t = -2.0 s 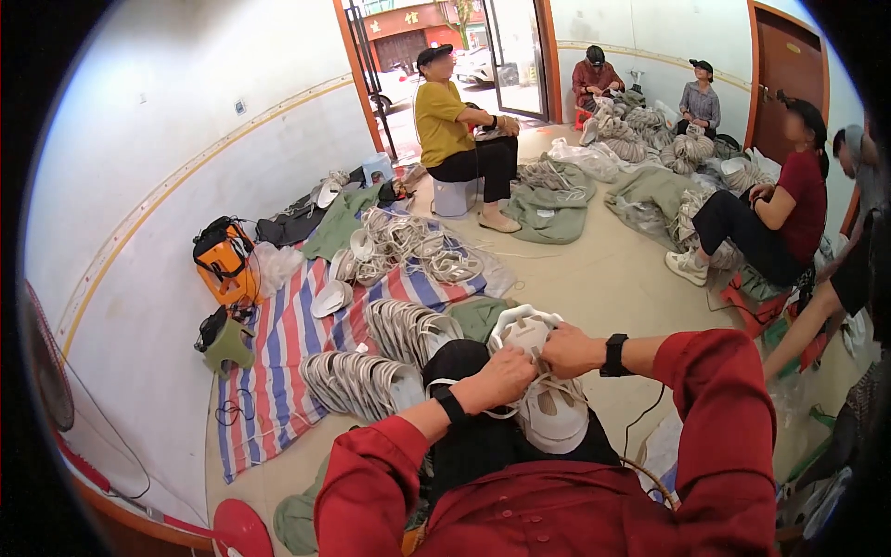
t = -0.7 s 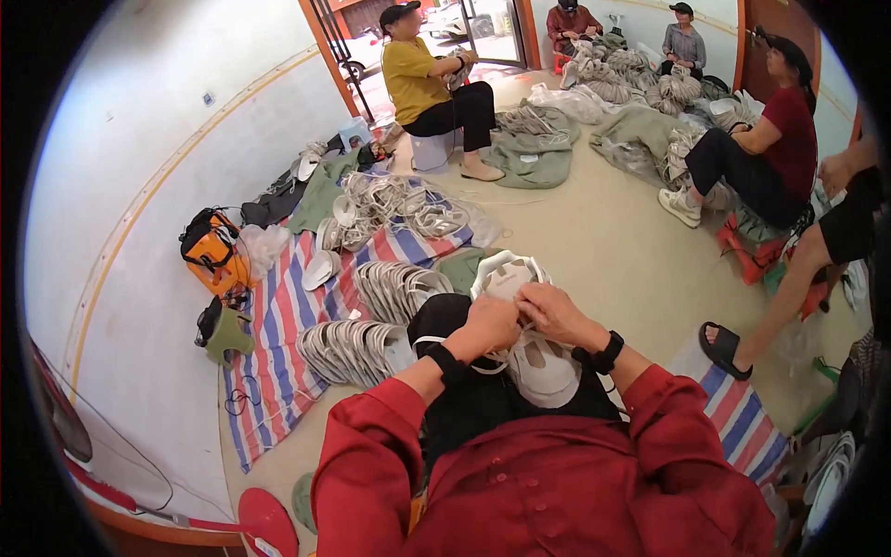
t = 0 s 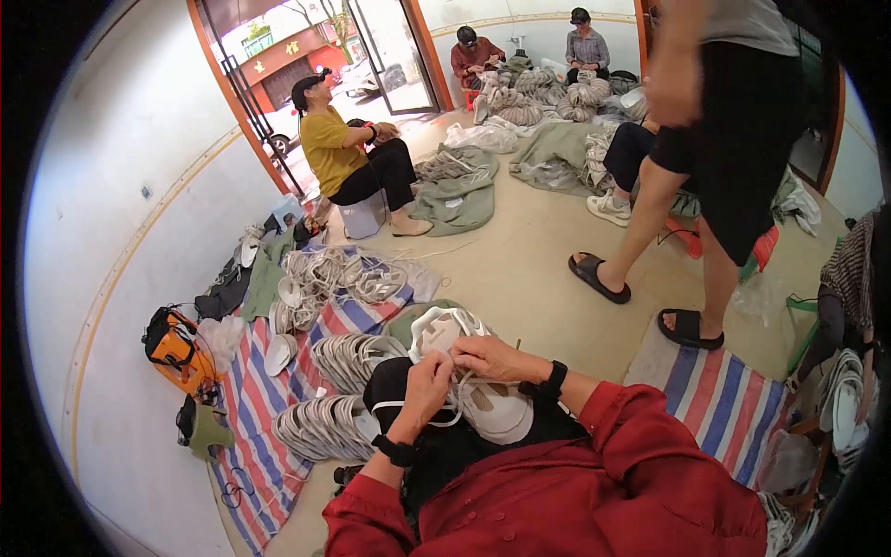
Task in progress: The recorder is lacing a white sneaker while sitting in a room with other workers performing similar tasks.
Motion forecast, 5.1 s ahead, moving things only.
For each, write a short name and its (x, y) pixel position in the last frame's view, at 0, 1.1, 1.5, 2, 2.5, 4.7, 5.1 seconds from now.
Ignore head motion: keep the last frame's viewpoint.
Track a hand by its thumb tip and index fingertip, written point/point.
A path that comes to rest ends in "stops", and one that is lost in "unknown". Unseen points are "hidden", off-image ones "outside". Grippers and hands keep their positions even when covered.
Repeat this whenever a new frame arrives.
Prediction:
white and beige sneaker upper: (476, 380) (453, 341) (453, 341) (488, 381) (476, 373) stops
white shoelace: (458, 379) (454, 382) (452, 384) (472, 376) (474, 369) (470, 367) (464, 367)
left hand: (450, 363)/(448, 369) (585, 481)/(599, 466) (602, 483)/(605, 474) (495, 222)/(496, 209) (454, 376)/(450, 371) (299, 434)/(299, 431) (364, 393)/(364, 389)
right hand: (457, 361)/(462, 361) (273, 524)/(281, 517) (374, 379)/(374, 377) (524, 381)/(528, 376) (532, 362)/(533, 356) (486, 339)/(490, 347) (490, 346)/(491, 349)

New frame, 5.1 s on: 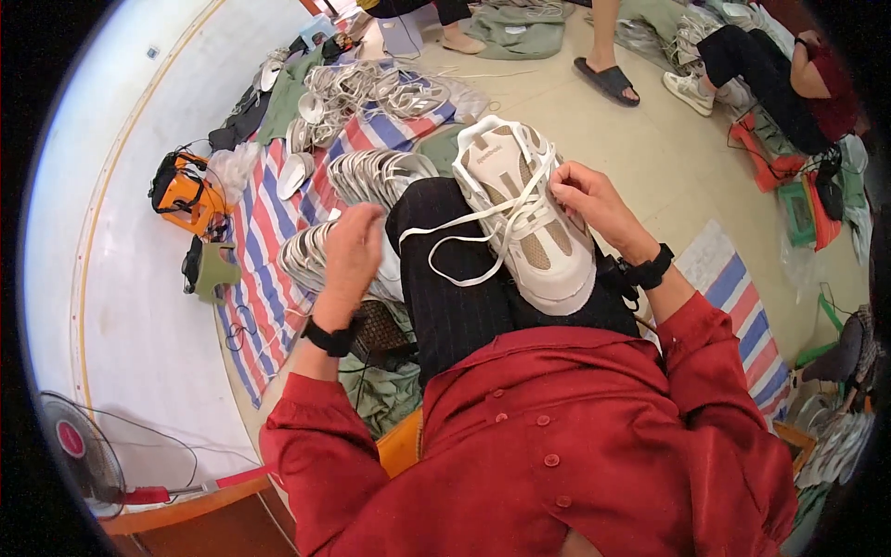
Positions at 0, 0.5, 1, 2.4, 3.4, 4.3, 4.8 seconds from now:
white and beige sneaker upper: (528, 214) (526, 216) (529, 213) (512, 205) (516, 207) stops
left hand: (378, 223)/(380, 218) (505, 227)/(499, 222) (510, 224)/(503, 217) (493, 225)/(483, 213) (487, 229)/(483, 215) (486, 233)/(484, 218) (487, 236)/(481, 219)
right hand: (555, 187)/(554, 193) (546, 186)/(538, 171) (543, 186)/(548, 183) (520, 209)/(525, 206) (519, 211)/(524, 209) (522, 217)/(528, 213) (523, 219)/(529, 214)

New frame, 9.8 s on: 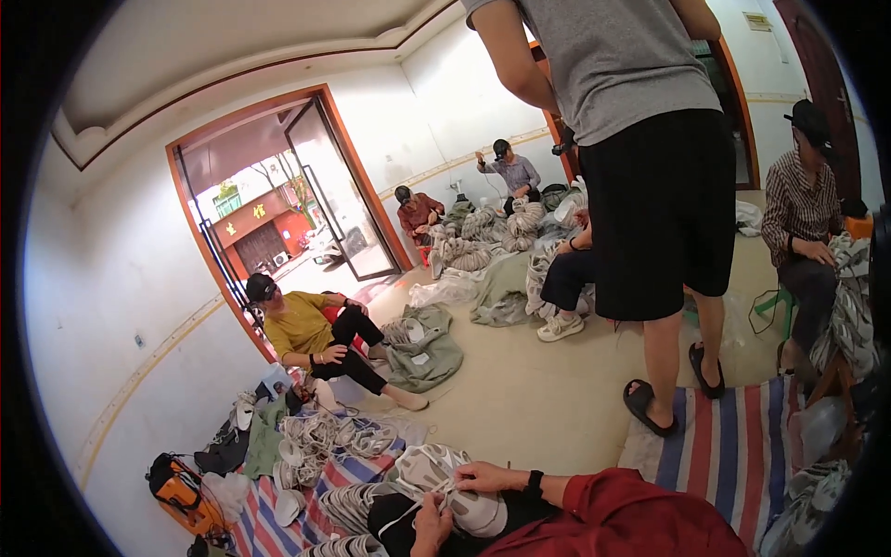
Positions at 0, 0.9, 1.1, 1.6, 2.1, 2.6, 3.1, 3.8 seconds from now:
left hand: (449, 509)/(439, 498) (447, 509)/(439, 499) (447, 510)/(439, 499) (447, 510)/(438, 500) (446, 510)/(437, 501) (448, 510)/(438, 500) (448, 509)/(439, 498) (424, 510)/(428, 504)
right hand: (459, 488)/(462, 486) (457, 488)/(462, 486) (458, 489)/(462, 487) (457, 490)/(461, 487) (457, 490)/(460, 488) (459, 489)/(464, 487) (457, 488)/(462, 487) (465, 471)/(469, 474)

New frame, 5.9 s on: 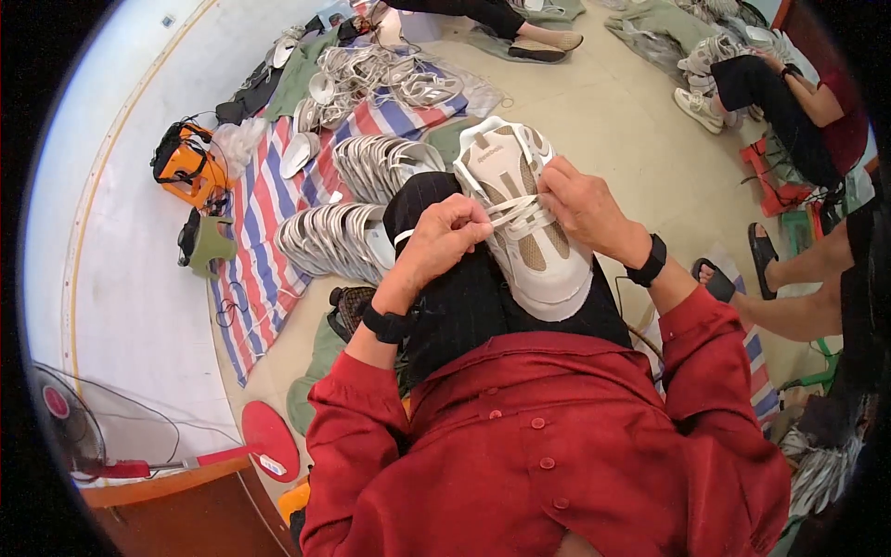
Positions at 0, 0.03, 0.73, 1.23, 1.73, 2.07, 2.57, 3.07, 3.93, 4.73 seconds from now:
white shoelace: (517, 212) (516, 212) (527, 203) (528, 198) (525, 197) (526, 200) (530, 201) (532, 202) (534, 206) (534, 195)
left hand: (489, 229)/(484, 231) (489, 231)/(483, 232) (503, 231)/(506, 222) (502, 230)/(505, 212) (470, 219)/(470, 198) (453, 234)/(453, 228) (430, 250)/(435, 260) (416, 258)/(410, 255) (303, 256)/(301, 259) (256, 313)/(257, 314)
right hand: (546, 199)/(548, 189) (545, 199)/(548, 189) (612, 148)/(613, 141) (624, 136)/(623, 132) (617, 161)/(609, 154) (625, 137)/(612, 140) (639, 137)/(633, 145) (664, 148)/(656, 153) (740, 297)/(738, 299) (733, 333)/(735, 324)

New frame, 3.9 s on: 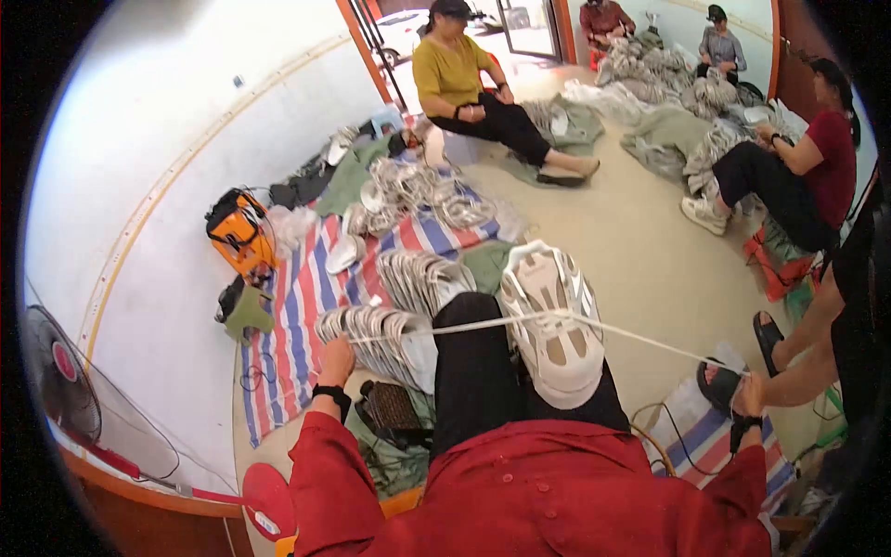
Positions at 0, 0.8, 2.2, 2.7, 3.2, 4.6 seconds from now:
left hand: (347, 343)/(344, 346) (291, 384)/(291, 385) (445, 308)/(453, 299) (509, 314)/(515, 310) (518, 313)/(522, 309) (524, 321)/(525, 314)
right hand: (745, 378)/(744, 379) (741, 412)/(743, 403) (607, 315)/(602, 314) (585, 310)/(583, 308) (587, 303)/(585, 306) (582, 292)/(584, 293)

